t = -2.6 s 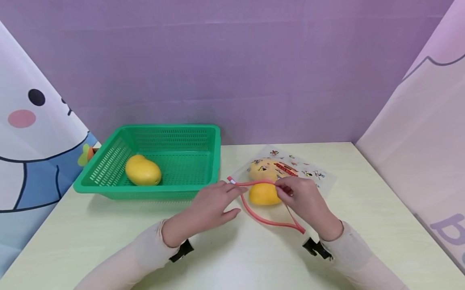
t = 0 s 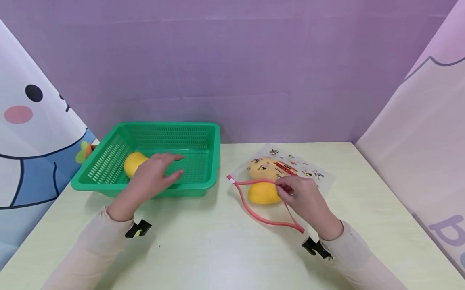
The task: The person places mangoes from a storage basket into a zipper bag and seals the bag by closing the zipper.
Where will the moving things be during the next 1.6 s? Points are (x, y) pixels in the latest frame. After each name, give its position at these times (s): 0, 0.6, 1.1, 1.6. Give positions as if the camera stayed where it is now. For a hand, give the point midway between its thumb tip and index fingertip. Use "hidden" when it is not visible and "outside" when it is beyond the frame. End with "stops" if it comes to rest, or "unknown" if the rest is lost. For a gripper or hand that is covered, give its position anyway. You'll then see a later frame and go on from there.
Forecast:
left hand: (182, 165) (174, 163) (168, 161) (161, 159)

